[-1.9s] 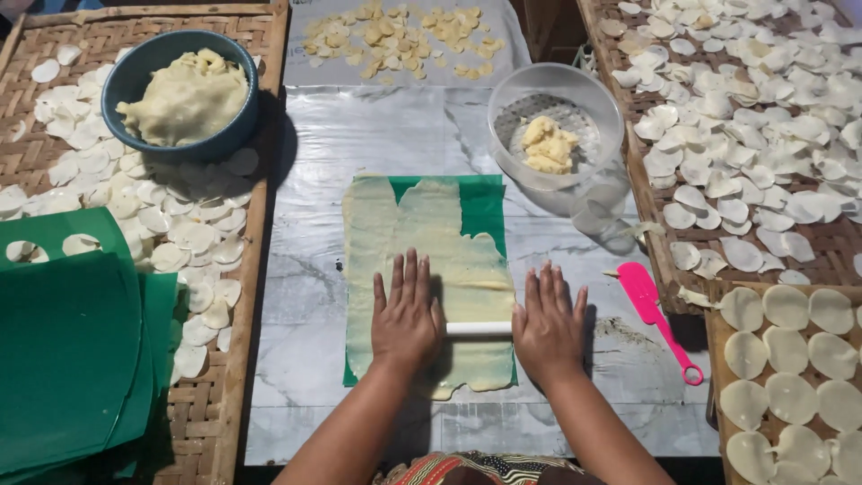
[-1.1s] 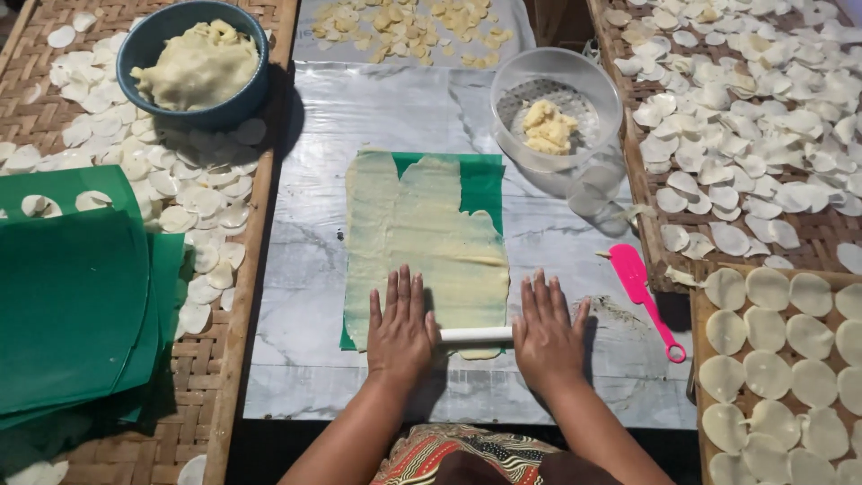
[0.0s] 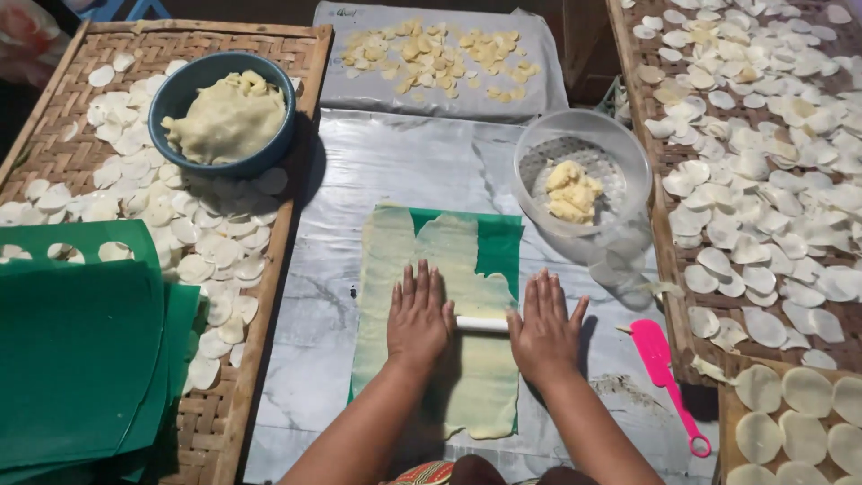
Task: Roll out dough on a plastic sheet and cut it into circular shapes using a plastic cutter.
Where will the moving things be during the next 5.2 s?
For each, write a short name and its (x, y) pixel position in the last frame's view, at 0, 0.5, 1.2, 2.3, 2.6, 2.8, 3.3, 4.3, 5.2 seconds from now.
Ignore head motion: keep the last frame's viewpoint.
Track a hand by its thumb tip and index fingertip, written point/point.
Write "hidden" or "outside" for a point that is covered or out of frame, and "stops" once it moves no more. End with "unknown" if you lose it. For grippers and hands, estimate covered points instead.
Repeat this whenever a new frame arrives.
white rolling pin: (481, 323) (477, 308) (487, 287) (496, 274) (488, 272) stops
translucent white colander: (582, 174) (582, 174) (582, 174) (592, 159) (588, 157) (594, 158) (592, 154) (597, 150) (583, 156)
large yellow dough lump: (572, 191) (572, 191) (572, 191) (572, 191) (572, 191) (572, 191) (572, 191) (598, 180) (633, 168)
left hand: (452, 298)/(434, 269) (457, 300)/(442, 264) (457, 272)/(447, 235) (470, 246)/(450, 212) (457, 273)/(458, 248) (451, 272)/(457, 259) (464, 262)/(465, 237) (573, 222)/(579, 149) (601, 178)/(609, 170)
right hand: (508, 309)/(530, 278) (501, 317)/(527, 283) (504, 294)/(527, 261) (587, 210)/(575, 217) (595, 202)/(575, 226) (539, 278)/(541, 264) (593, 209)/(600, 209) (606, 156)/(609, 156) (651, 151)/(646, 147)

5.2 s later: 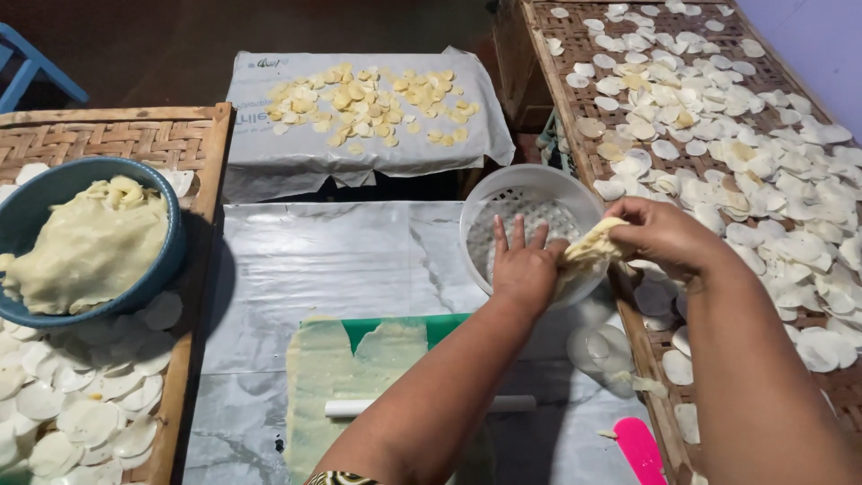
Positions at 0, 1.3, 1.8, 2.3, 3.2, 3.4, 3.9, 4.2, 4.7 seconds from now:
white rolling pin: (431, 406) (431, 406) (438, 410) (432, 416) (443, 390) (439, 382) (437, 384) (438, 404) (411, 405)
translucent white colander: (533, 236) (540, 283) (540, 283) (540, 283) (540, 283) (540, 283) (540, 283) (540, 283) (426, 240)
large yellow dough lump: (590, 252) (546, 308) stops
left hand: (556, 262)/(565, 248) (400, 365)/(409, 339) (438, 388)/(457, 348) (487, 361)/(477, 312) (411, 354)/(396, 313) (409, 340)/(387, 300) (405, 346)/(386, 306) (405, 393)/(391, 349) (381, 370)/(366, 330)
right hand: (609, 236)/(602, 230) (459, 381)/(451, 376) (499, 358)/(507, 326) (518, 385)/(513, 372) (469, 413)/(480, 359) (459, 380)/(484, 337) (457, 383)/(485, 338) (508, 369)/(526, 326) (436, 306)/(420, 299)

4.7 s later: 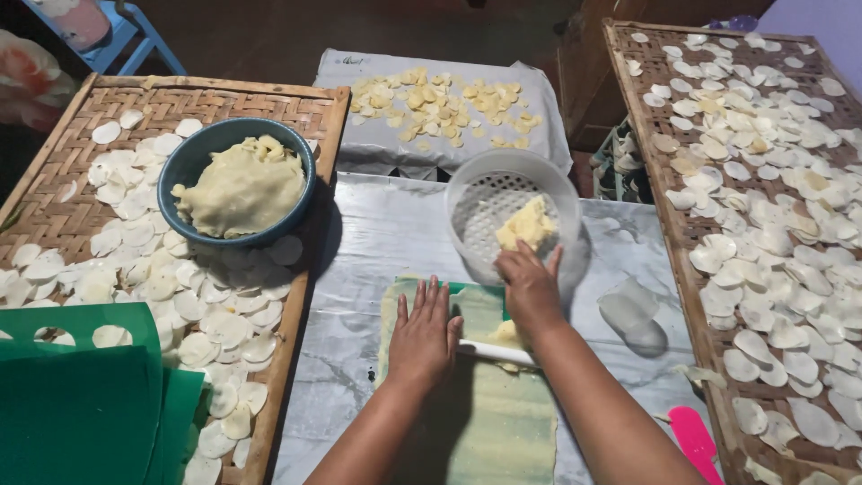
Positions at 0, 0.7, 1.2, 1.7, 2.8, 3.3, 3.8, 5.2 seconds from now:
white rolling pin: (492, 352) (510, 360) (510, 360) (510, 360) (541, 326) (558, 277) (589, 266) (558, 333)
green plastic sheet with flattened dough: (466, 391) (466, 391) (466, 391) (466, 391) (466, 391) (464, 384) (486, 405) (501, 401)
translucent white colander: (512, 216) (384, 209) (378, 198) stops
left hand: (463, 321)/(448, 288) (407, 331)/(400, 301) (373, 350)/(350, 318) (351, 448)/(328, 409) outside/(333, 464) (357, 467)/(353, 446) outside/(387, 455) (501, 336)/(490, 301)
right hand: (506, 280)/(493, 271) (449, 272)/(430, 244) (573, 309)/(575, 288) (534, 301)/(544, 314) (567, 374)/(572, 361) (540, 308)/(552, 300) (557, 304)/(566, 305) (568, 354)/(590, 316)

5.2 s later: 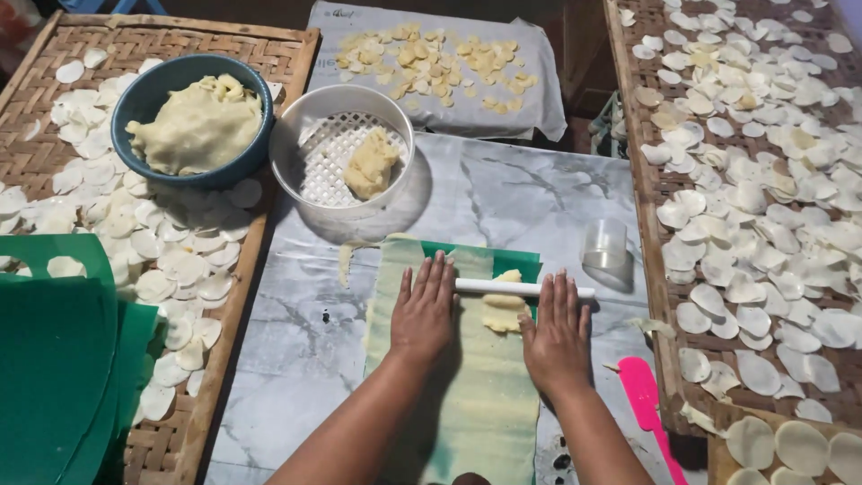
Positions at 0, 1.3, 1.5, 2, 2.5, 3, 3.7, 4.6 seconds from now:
white rolling pin: (508, 288) (504, 282) (506, 266) (505, 289) (509, 264) (507, 295) (511, 276) (487, 311)
left hand: (459, 294)/(451, 261) (473, 251)/(463, 218) (479, 220)/(464, 191) (475, 273)/(462, 236) (484, 237)/(463, 208) (488, 280)/(484, 254) (507, 234)/(496, 202) (454, 282)/(451, 245)
right hand: (523, 312)/(547, 276) (522, 269)/(547, 244) (523, 236)/(543, 212) (551, 291)/(559, 268) (557, 261)/(557, 240) (562, 330)/(555, 297) (546, 275)/(573, 253) (543, 308)/(544, 294)

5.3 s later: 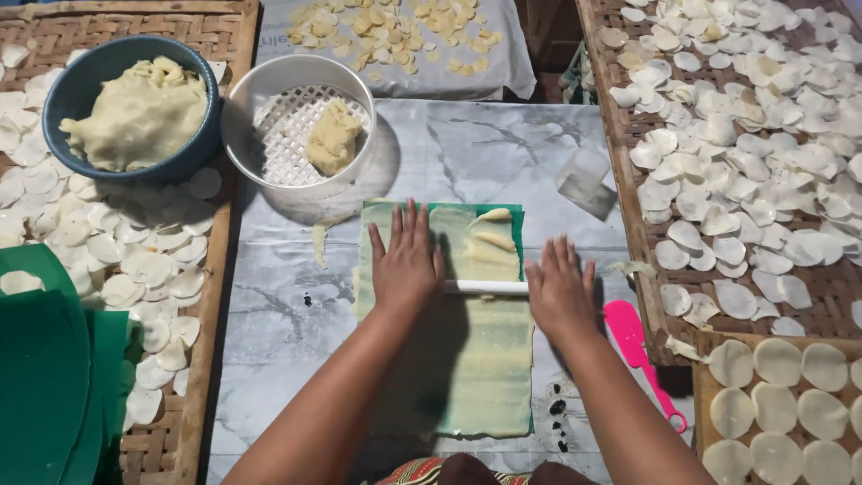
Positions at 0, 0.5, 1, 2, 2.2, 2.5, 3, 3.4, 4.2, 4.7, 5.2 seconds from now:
white rolling pin: (481, 287) (479, 316) (472, 320) (471, 326) (471, 306) (480, 307) (479, 270) (480, 257) (483, 240) (483, 240) (482, 270)
clear plastic cup cutter: (586, 178) (586, 178) (586, 178) (586, 178) (586, 178) (586, 178) (586, 178) (586, 178) (586, 178) (586, 178) (586, 260)
left hand: (441, 249)/(426, 206) (445, 305)/(434, 265) (436, 280)/(419, 241) (455, 309)/(441, 271) (449, 264)/(434, 225) (440, 311)/(427, 272) (449, 230)/(433, 190) (456, 235)/(442, 202) (457, 221)/(449, 188) (454, 234)/(447, 200) (443, 272)/(441, 235)
right hand: (526, 261)/(549, 239) (513, 318)/(533, 283) (517, 282)/(539, 254) (488, 295)/(521, 259) (511, 263)/(529, 231) (515, 306)/(541, 273) (520, 235)/(544, 206) (508, 242)/(533, 214) (505, 232)/(530, 201) (508, 234)/(525, 214) (606, 244)/(586, 228)

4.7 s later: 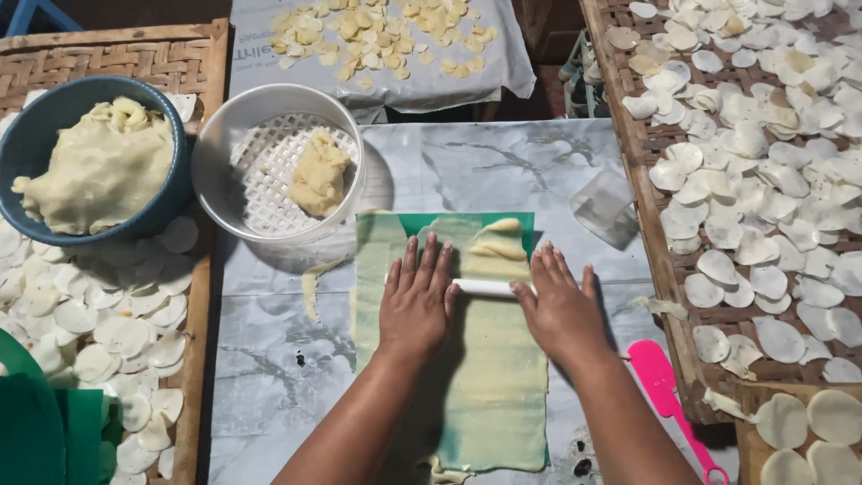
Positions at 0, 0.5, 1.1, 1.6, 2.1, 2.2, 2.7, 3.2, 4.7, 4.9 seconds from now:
white rolling pin: (490, 287) (492, 324) (466, 343) (478, 290) (477, 276) (481, 272) (482, 262) (463, 310) (468, 326) (466, 326)
clear plastic cup cutter: (605, 203) (606, 305) (654, 440) (654, 440) (654, 440) (654, 440) hidden hidden hidden hidden
thin dough scrap: hidden hidden hidden hidden hidden hidden (492, 254) (492, 254) (400, 285) (403, 279)
left hand: (458, 286)/(448, 247) (449, 330)/(444, 288) (457, 423)/(468, 369) (486, 438)/(477, 383) (496, 446)/(475, 384) (504, 460)/(477, 386) (424, 436)/(437, 361) (415, 369)/(424, 344) (399, 334)/(409, 312) (390, 336)/(400, 302)
right hand: (518, 281)/(535, 254) (628, 288)/(604, 269) (553, 386)/(547, 334) (459, 256)/(473, 212) (466, 252)/(487, 208) (468, 227)/(492, 187) (534, 276)/(529, 259) (511, 295)/(510, 277) (414, 280)/(418, 258) (415, 289)/(416, 281)

